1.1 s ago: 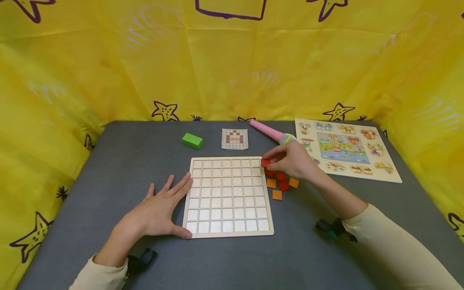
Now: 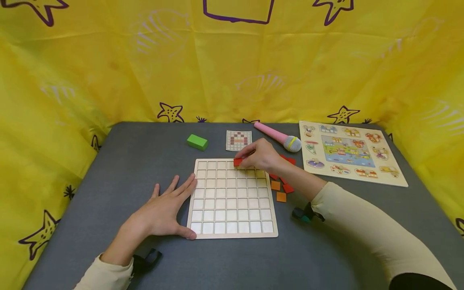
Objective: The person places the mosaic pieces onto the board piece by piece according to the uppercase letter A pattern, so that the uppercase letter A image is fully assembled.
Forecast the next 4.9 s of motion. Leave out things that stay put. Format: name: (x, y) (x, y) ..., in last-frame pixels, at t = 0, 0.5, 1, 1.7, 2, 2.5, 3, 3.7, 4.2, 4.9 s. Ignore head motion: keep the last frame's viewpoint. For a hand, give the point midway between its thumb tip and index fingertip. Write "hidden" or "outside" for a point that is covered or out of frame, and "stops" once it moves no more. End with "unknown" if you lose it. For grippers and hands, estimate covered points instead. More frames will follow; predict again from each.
right hand: (236, 163) (230, 165) (229, 166) (229, 165) (232, 162) (251, 156) (266, 157) (270, 162) stops

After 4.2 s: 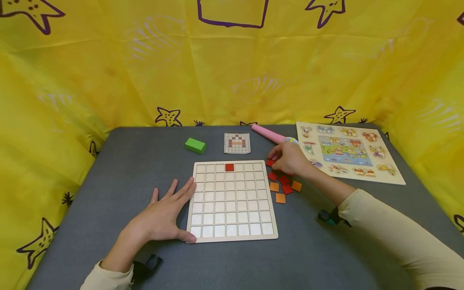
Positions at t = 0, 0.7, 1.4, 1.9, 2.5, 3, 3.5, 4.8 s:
red square mosaic tile: (270, 163) (269, 161) (260, 163) (251, 167) (244, 173) (240, 175) stops
right hand: (269, 163) (267, 162) (258, 165) (249, 169) (243, 175) (238, 177) (237, 178) (245, 173)

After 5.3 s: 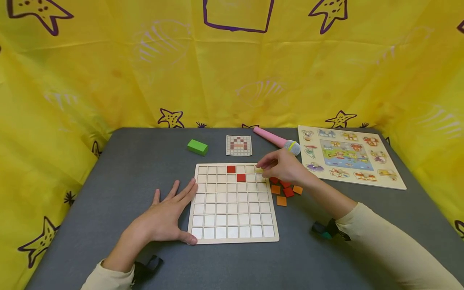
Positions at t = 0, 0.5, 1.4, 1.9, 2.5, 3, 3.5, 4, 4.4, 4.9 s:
red square mosaic tile: (274, 180) (274, 180) (274, 179) (275, 179) (275, 177) (274, 176) (266, 175) (257, 175) (245, 175) (234, 177)
right hand: (258, 173) (268, 176) (274, 181) (273, 181) (273, 179) (269, 177) (262, 176) (253, 177) (242, 177) (232, 179)

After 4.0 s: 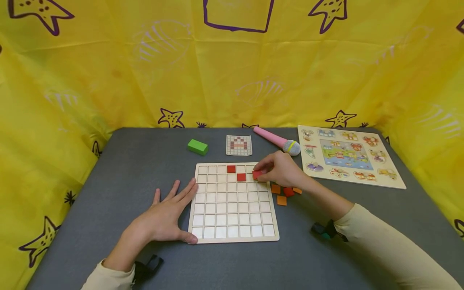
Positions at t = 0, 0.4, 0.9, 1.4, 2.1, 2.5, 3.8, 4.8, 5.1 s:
red square mosaic tile: (257, 175) (245, 175) (235, 176) (226, 177) (222, 179) stops
right hand: (254, 176) (243, 177) (232, 178) (224, 178) (218, 181) (218, 181) (221, 181) (247, 174) (260, 172)

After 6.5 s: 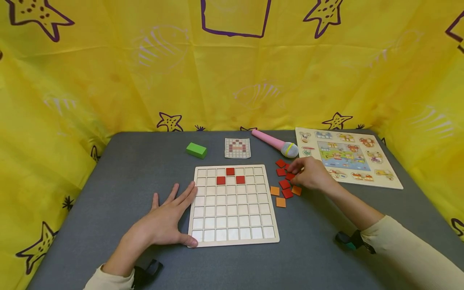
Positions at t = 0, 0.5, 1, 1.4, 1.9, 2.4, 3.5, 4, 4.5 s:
red square mosaic tile: (289, 176) (289, 176) (290, 175) (285, 174) (276, 175) (267, 175) (257, 179) (254, 180) (252, 185)
right hand: (288, 179) (290, 178) (290, 177) (284, 176) (275, 176) (266, 177) (254, 180) (253, 183) (251, 187)

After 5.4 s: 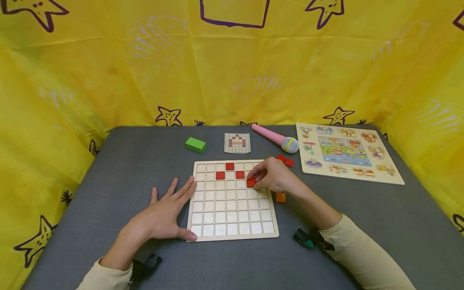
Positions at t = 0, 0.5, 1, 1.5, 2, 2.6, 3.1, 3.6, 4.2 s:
right hand: (250, 185) (250, 185) (249, 184) (257, 175) (274, 163) (286, 162) (288, 163) stops

